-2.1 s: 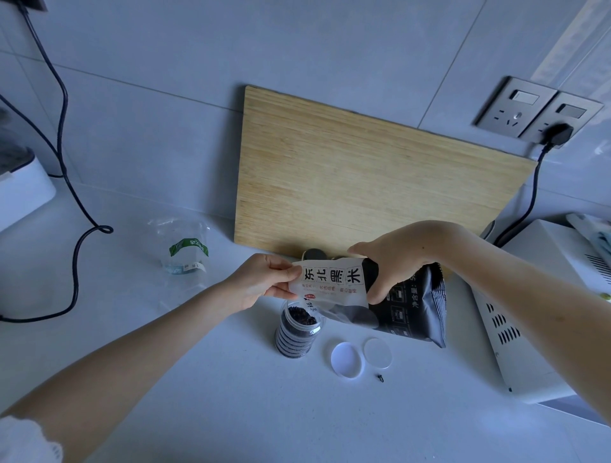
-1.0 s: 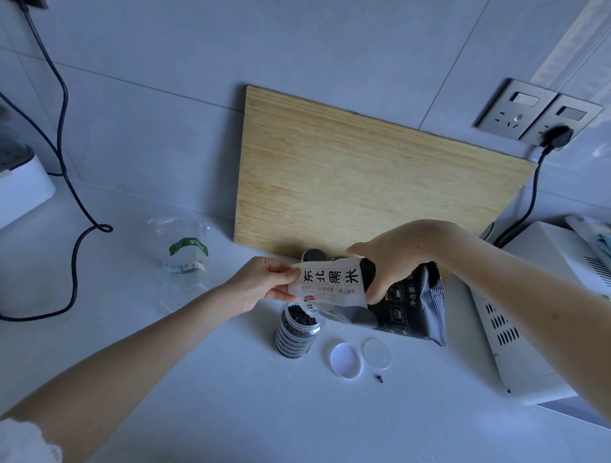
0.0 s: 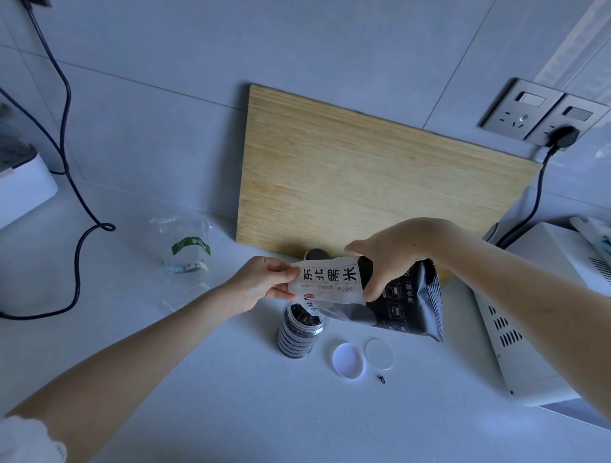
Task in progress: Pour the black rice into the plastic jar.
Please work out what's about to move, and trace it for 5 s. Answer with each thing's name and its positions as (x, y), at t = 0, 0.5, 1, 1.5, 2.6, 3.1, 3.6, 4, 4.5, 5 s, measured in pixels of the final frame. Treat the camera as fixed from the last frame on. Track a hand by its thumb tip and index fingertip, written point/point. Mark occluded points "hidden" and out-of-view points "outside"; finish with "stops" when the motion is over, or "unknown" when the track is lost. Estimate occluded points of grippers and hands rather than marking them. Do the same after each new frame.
black and white rice bag: (366, 293) (357, 290) (355, 278) (355, 279) (351, 266) (346, 269) (355, 271) stops
left hand: (300, 272)/(303, 276) (291, 277)/(295, 282) stops
right hand: (365, 300)/(347, 254) (368, 272)/(353, 219) (385, 276)/(402, 210) (390, 273)/(403, 231) (380, 254)/(392, 213) (374, 255)/(390, 214) (391, 270)/(408, 222) (389, 261)/(414, 216) (402, 264)/(413, 232) (349, 309)/(340, 275)

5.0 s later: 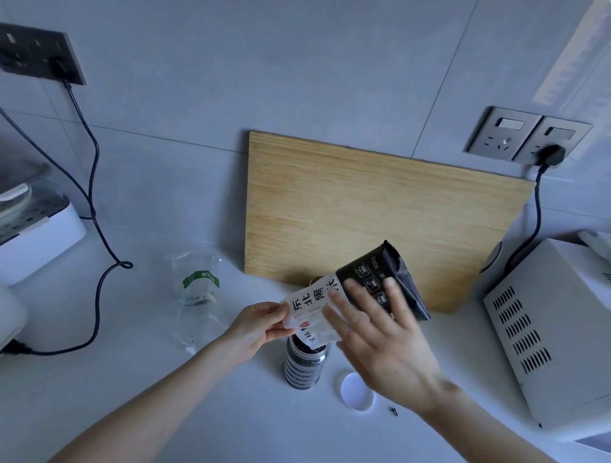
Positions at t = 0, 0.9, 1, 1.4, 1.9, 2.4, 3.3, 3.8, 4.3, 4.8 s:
black and white rice bag: (351, 294) (345, 294) (345, 288) (337, 284) (339, 281) (344, 286) (345, 292) (340, 290) (343, 293) (344, 285)
right hand: (344, 334)/(331, 300) (374, 296)/(383, 257) (377, 296)/(403, 249) (359, 292)/(381, 301) (353, 295)/(366, 283) (325, 316)/(339, 296) (393, 258)/(396, 237) (370, 283)/(371, 276) (379, 284)/(385, 285) (381, 278)/(389, 280)

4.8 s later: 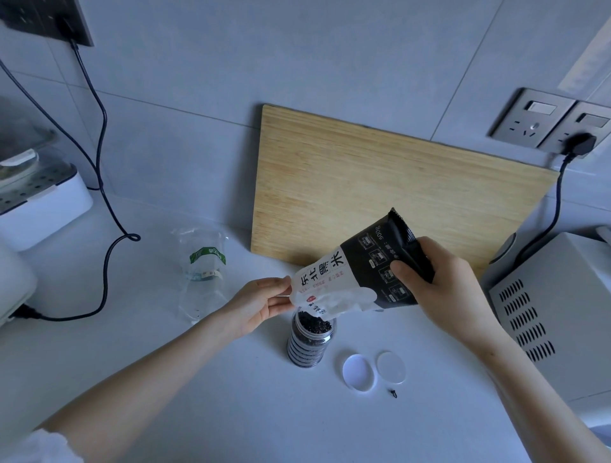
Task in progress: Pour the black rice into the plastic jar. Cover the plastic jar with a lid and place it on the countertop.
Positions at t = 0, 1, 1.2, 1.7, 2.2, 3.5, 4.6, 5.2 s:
black and white rice bag: (355, 267) (349, 265) (350, 284) (351, 284) (351, 280) (199, 263) (148, 314) (148, 314)
left hand: (291, 280)/(299, 284) (284, 277)/(291, 279) (281, 275)/(286, 281) (280, 275)/(286, 281) (279, 277)/(283, 283) (172, 275)/(173, 280) (260, 286)/(257, 281) (305, 284)/(305, 285)
right hand: (395, 262)/(403, 265) (391, 260)/(405, 260) (386, 272)/(398, 274) (388, 274)/(399, 275) (391, 276)/(407, 282) (324, 248)/(325, 248) (394, 362)/(394, 364) (365, 326)/(366, 332)

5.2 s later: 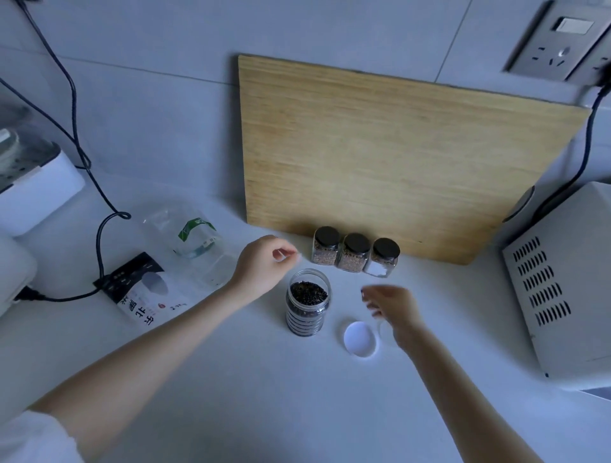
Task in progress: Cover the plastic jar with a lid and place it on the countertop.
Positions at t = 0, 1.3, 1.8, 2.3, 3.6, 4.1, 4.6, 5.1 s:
ribbed clear plastic jar: (307, 304) (307, 304) (307, 302) (304, 306) (306, 301) (312, 299) (300, 301) (301, 291)
white screw lid: (361, 339) (361, 339) (361, 339) hidden (348, 334) (345, 289) (339, 289) (352, 287)
translucent inner lid: (388, 333) (387, 327) (385, 337) (309, 278) (309, 288) (316, 288) hidden hidden
left hand: (296, 255)/(296, 256) (250, 293)/(251, 282) (316, 307)/(315, 258) (302, 277)/(304, 267) (294, 314)/(299, 274) (326, 324)/(312, 278) (323, 322)/(326, 270) (327, 317)/(324, 264)
right hand: (363, 295)/(363, 301) (377, 334)/(392, 312) (377, 352)/(391, 325) (328, 291)/(314, 276) (336, 352)/(347, 310) (328, 308)/(333, 246) (328, 311)/(309, 261) (334, 254)/(345, 274)

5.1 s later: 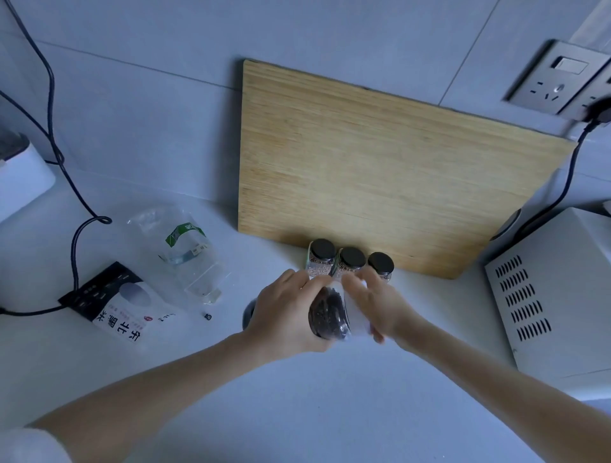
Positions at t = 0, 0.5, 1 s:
ribbed clear plastic jar: (307, 313) (308, 303) (293, 252)
white screw lid: (356, 307) (342, 296) (303, 227)
left hand: (334, 340)/(331, 284) (322, 325)/(320, 269) (308, 265)/(290, 234)
right hand: (342, 275)/(350, 294) (323, 320)/(333, 277) (284, 224)/(309, 224)

